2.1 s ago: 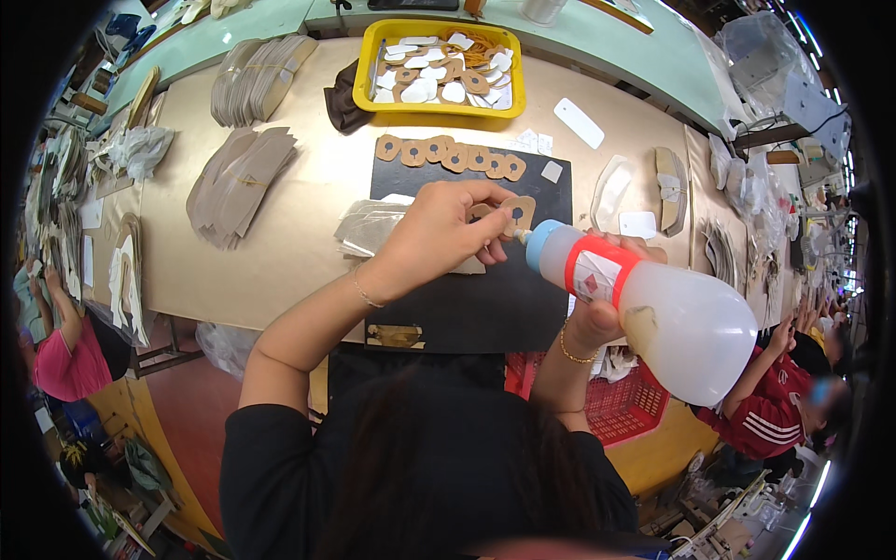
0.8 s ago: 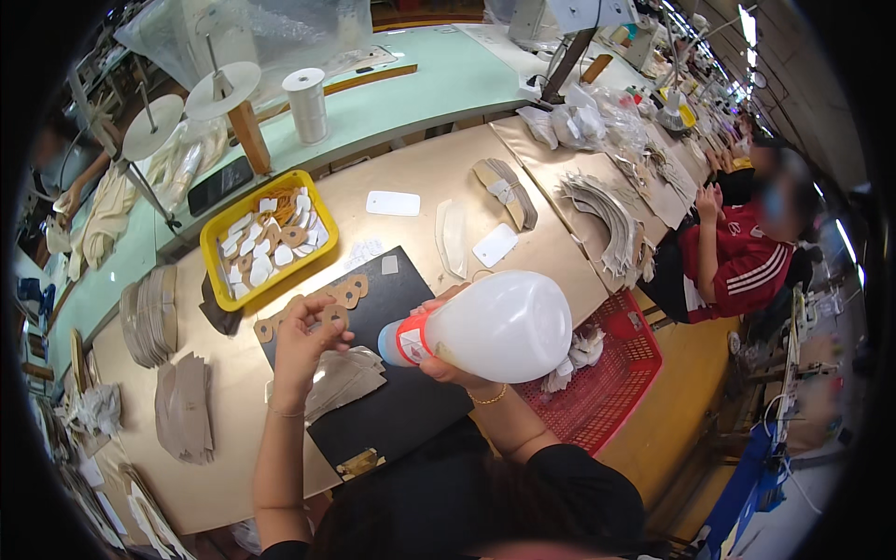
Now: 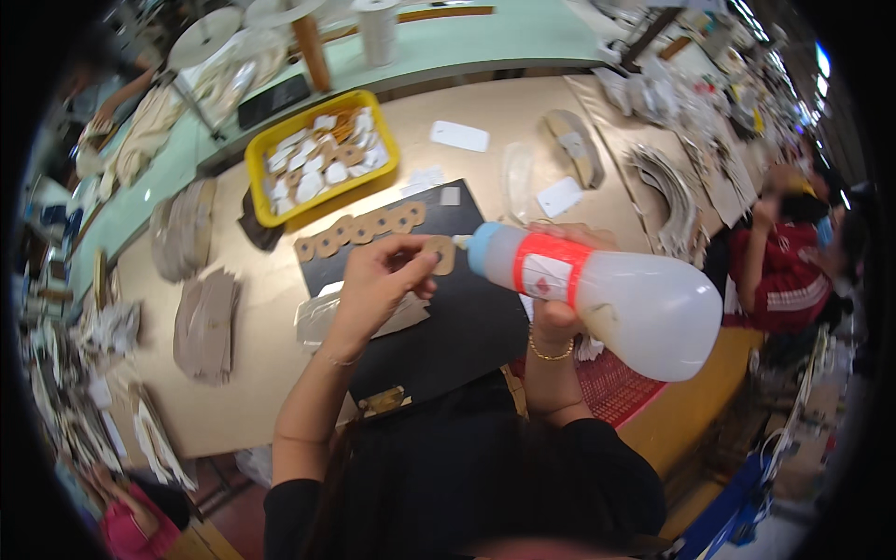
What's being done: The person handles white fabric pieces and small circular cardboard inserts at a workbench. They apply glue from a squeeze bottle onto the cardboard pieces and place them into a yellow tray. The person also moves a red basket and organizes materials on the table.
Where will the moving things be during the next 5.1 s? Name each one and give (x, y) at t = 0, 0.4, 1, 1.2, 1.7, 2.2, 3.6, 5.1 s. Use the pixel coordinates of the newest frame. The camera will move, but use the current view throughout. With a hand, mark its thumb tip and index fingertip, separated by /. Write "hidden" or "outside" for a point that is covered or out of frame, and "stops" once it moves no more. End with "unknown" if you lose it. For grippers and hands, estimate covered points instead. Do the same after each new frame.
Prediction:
glue squeeze bottle with red label: (595, 290) (576, 285) (567, 299) (560, 296) (569, 289) (561, 276) (542, 246) (559, 240)
brown cardboard insert with hole: (438, 255) (445, 260) (436, 250) (435, 250) (436, 255) (306, 252) (316, 255) (316, 255)
left hand: (431, 255)/(433, 249) (444, 261)/(445, 247) (432, 253)/(433, 251) (430, 254)/(430, 250) (429, 256)/(429, 255) (315, 244)/(303, 248) (285, 173)/(281, 165) (294, 175)/(308, 171)
right hand: (542, 328)/(564, 225) (524, 321)/(560, 222) (516, 344)/(542, 240) (497, 332)/(536, 236) (520, 330)/(541, 233) (526, 314)/(536, 227) (519, 269)/(526, 216) (539, 261)/(542, 213)

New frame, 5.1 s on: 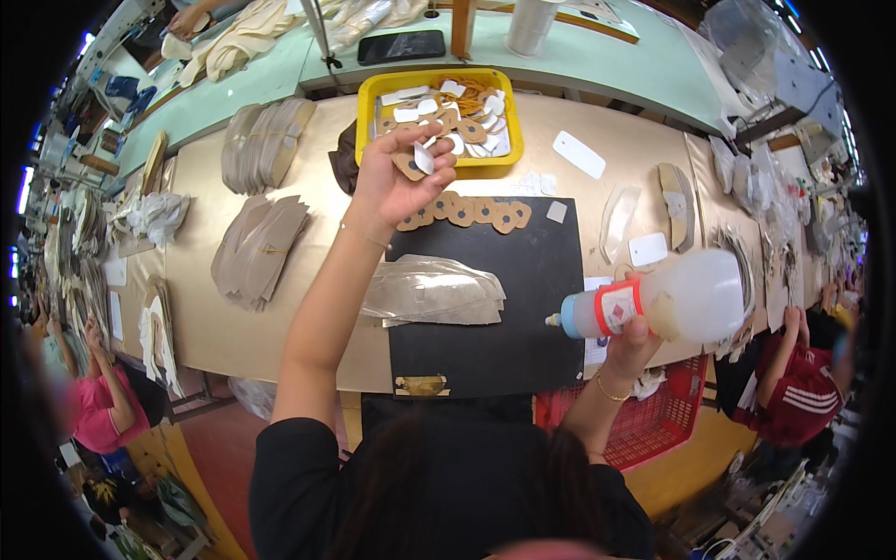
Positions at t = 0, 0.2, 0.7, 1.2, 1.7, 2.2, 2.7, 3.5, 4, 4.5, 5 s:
glue squeeze bottle with red label: (655, 302) (667, 275) (603, 292) (602, 276) (602, 276) (602, 276) (602, 276) (602, 276) hidden hidden hidden
bunch of brown cardboard inserts: (414, 162) (441, 201) (462, 239) (468, 263) (428, 246) (377, 212) (382, 178) (360, 167) (356, 165) stops
left hand: (418, 132)/(433, 134) (436, 179)/(461, 169) (463, 233)/(487, 209) (471, 244)/(492, 218) (419, 215)/(444, 211) (365, 184)/(384, 180) (369, 155)/(388, 147) (347, 149)/(364, 137) (343, 148)/(358, 138) stops
right hand: (636, 316)/(645, 268) (639, 286)/(650, 268) (591, 293)/(616, 288) (485, 252)/(496, 228) (454, 180)/(462, 162) (422, 152)/(435, 139) (399, 133)/(397, 128) (387, 124)/(389, 114) (417, 119)/(409, 109) (382, 112)/(376, 109) (425, 105)/(422, 94)

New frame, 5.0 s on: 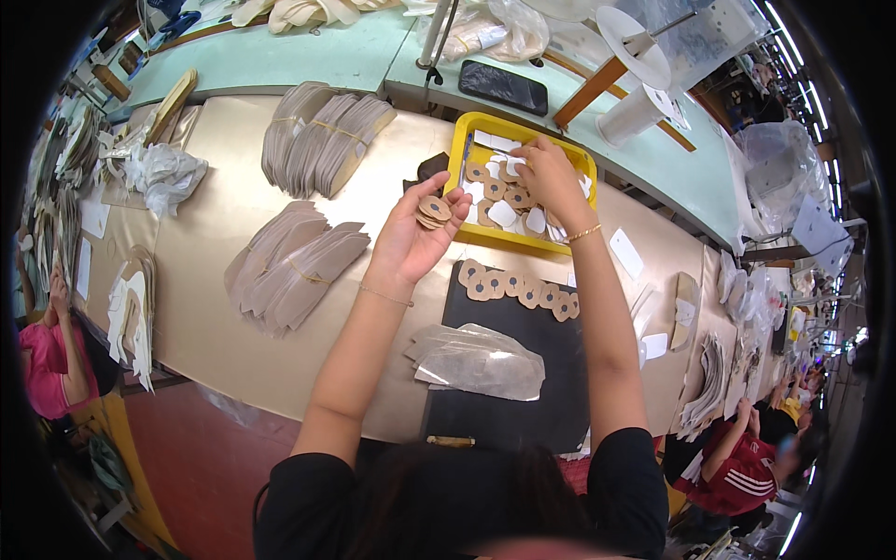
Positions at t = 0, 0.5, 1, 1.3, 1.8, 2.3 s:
right hand: (517, 166)/(516, 151) (505, 172)/(511, 168) (513, 161)/(513, 153) (512, 177)/(515, 161) (521, 180)/(526, 166) (477, 183)/(480, 176)

